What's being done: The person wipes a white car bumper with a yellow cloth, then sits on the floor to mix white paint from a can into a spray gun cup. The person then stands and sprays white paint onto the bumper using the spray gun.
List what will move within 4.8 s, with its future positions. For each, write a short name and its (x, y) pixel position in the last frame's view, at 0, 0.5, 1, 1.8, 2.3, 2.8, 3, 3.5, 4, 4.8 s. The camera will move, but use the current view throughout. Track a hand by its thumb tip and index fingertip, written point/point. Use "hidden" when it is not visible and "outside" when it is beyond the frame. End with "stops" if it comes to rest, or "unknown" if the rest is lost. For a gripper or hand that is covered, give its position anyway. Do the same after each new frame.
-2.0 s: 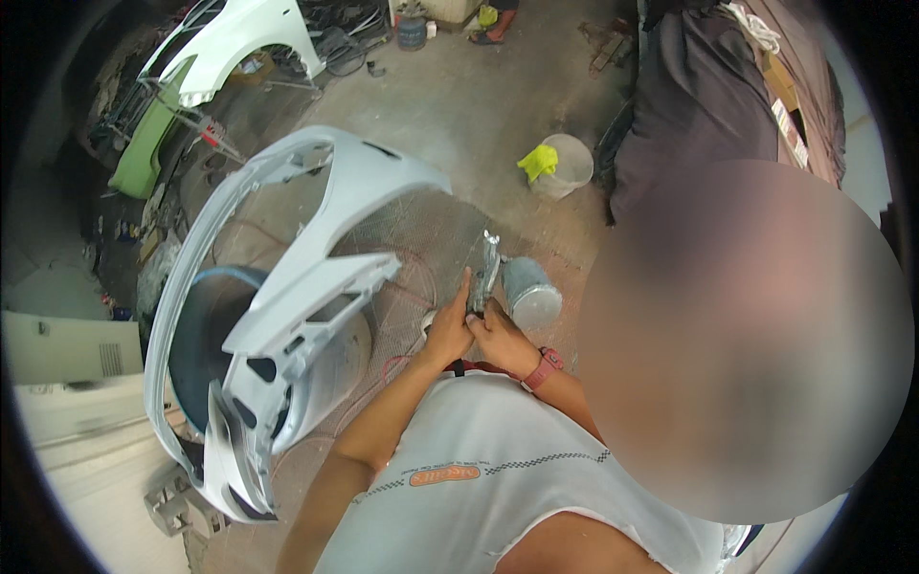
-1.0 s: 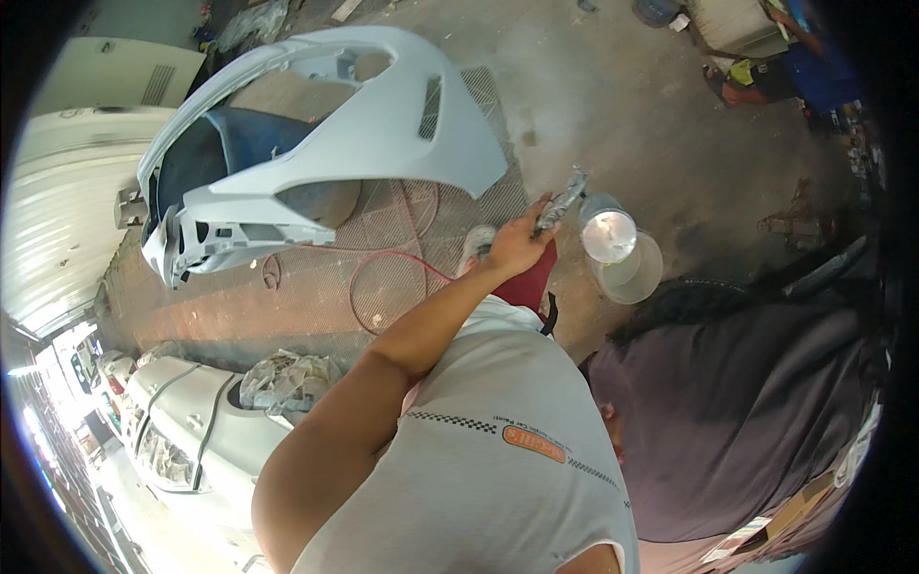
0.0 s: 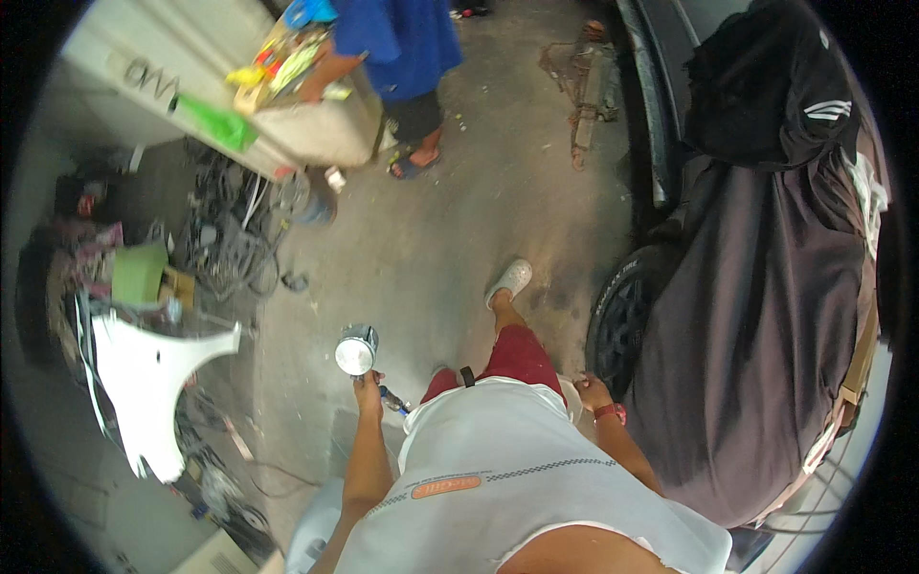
metal spray gun with paint cup: (362, 359) (452, 153) (502, 41) outside outside outside outside outside outside outside
round white spray cup lid: (353, 354) (467, 145) (517, 32) outside outside outside outside outside outside outside
left hand: (366, 364)/(373, 375) (460, 154)/(460, 161) (504, 31)/(494, 39) outside outside outside outside outside outside outside
right hand: (572, 381)/(581, 372) (628, 225)/(631, 227) (618, 160)/(618, 166) (622, 19)/(628, 27) (597, 14)/(596, 19) outside outside outside outside outside

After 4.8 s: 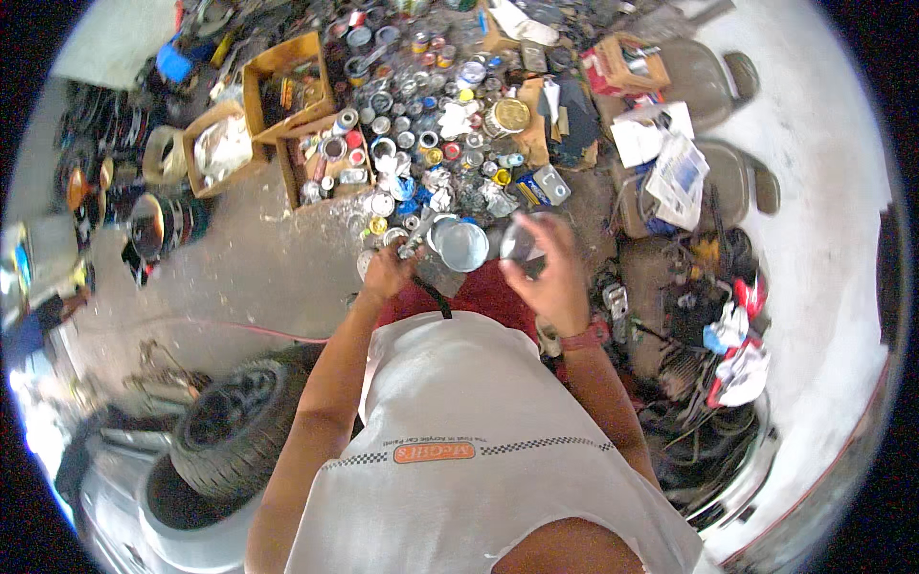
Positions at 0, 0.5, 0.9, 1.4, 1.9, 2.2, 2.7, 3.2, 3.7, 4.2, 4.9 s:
metal spray gun with paint cup: (428, 241) (425, 262) (404, 275) (386, 275) (376, 277) (385, 293) (387, 284) (381, 278) (396, 280) stops
round white spray cup lid: (520, 244) (577, 156) (555, 172) (555, 183) (551, 188) (552, 186) (561, 165) hidden hidden hidden hidden
long red air hose: (258, 330) (328, 316) (329, 311) (363, 331) (403, 318) (336, 310) (361, 323) (334, 322) (328, 312) stops
left hand: (422, 249)/(403, 241) (431, 270)/(422, 267) (412, 285)/(411, 286) (367, 265)/(371, 266) (346, 267)/(355, 267) (389, 291)/(388, 293) (395, 285)/(400, 287) (397, 280)/(385, 293) (381, 313)/(369, 310) (432, 256)/(415, 248) (432, 249)/(414, 244)
right hand: (512, 266)/(522, 219) (569, 165)/(576, 141) (549, 179)/(557, 158) (548, 190)/(557, 171) (546, 197)/(554, 177) (547, 192)/(555, 173) (558, 172)/(569, 155) (564, 184)/(580, 173) (555, 184)/(569, 169) (491, 186)/(484, 179) (463, 214)/(466, 209)

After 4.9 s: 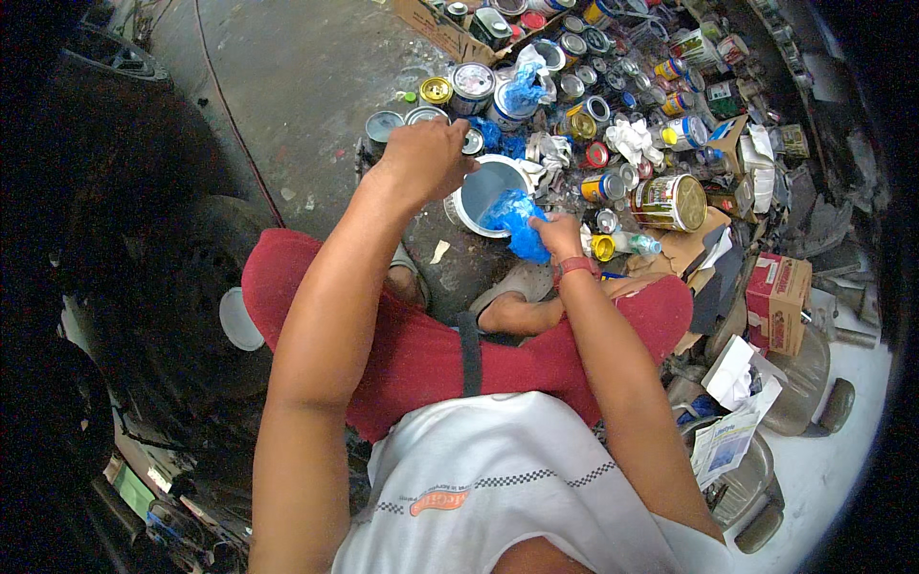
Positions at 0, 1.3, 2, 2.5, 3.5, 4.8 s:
blue mesh paint strainer: (518, 222) (392, 148) (373, 148) (376, 140) (382, 135) (390, 137)
left hand: (472, 167)/(457, 131) (330, 116)/(324, 111) (363, 107)/(365, 98) (358, 104)/(360, 95) (396, 151)/(382, 107) (397, 151)/(381, 106)
right hand: (529, 222)/(535, 224) (431, 137)/(433, 126) (408, 152)/(408, 142) (396, 150)/(403, 129) (394, 160)/(401, 130) (404, 144)/(408, 125)

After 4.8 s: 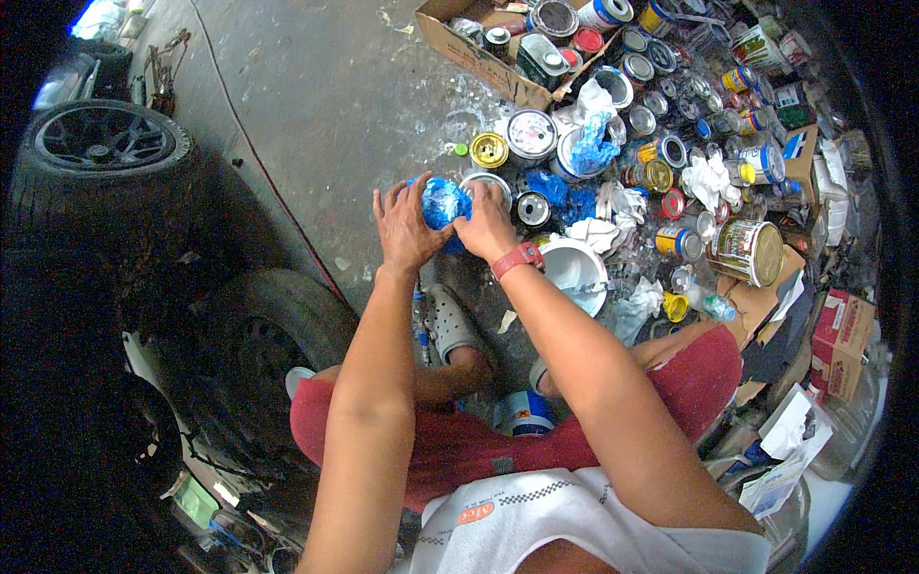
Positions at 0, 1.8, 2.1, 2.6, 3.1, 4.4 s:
blue mesh paint strainer: (444, 205) (467, 239) (470, 240) (469, 247) stops
large open gold and red paint can: (570, 274) (558, 264) (558, 275) (584, 260) (519, 182) (514, 180)
left hand: (453, 225)/(428, 175) (466, 256)/(449, 213) (469, 254)/(451, 214) (472, 267)/(451, 221) (480, 267)/(443, 209) (484, 265)/(421, 195)
right hand: (459, 217)/(462, 190) (580, 261)/(584, 253) (579, 282)/(598, 259) (610, 285)/(641, 246) (546, 214)/(589, 176) (524, 224)/(567, 189)

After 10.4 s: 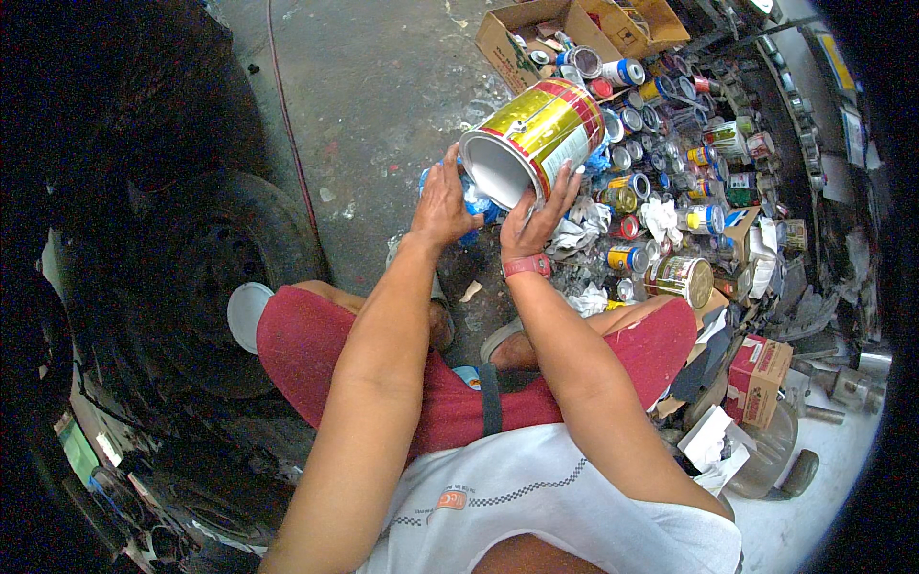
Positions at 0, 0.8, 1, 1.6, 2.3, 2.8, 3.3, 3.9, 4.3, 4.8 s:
large open gold and red paint can: (533, 142) (531, 142) (531, 143) (531, 141) (530, 139) (526, 144) (526, 149) (562, 166) (545, 152) (529, 144)

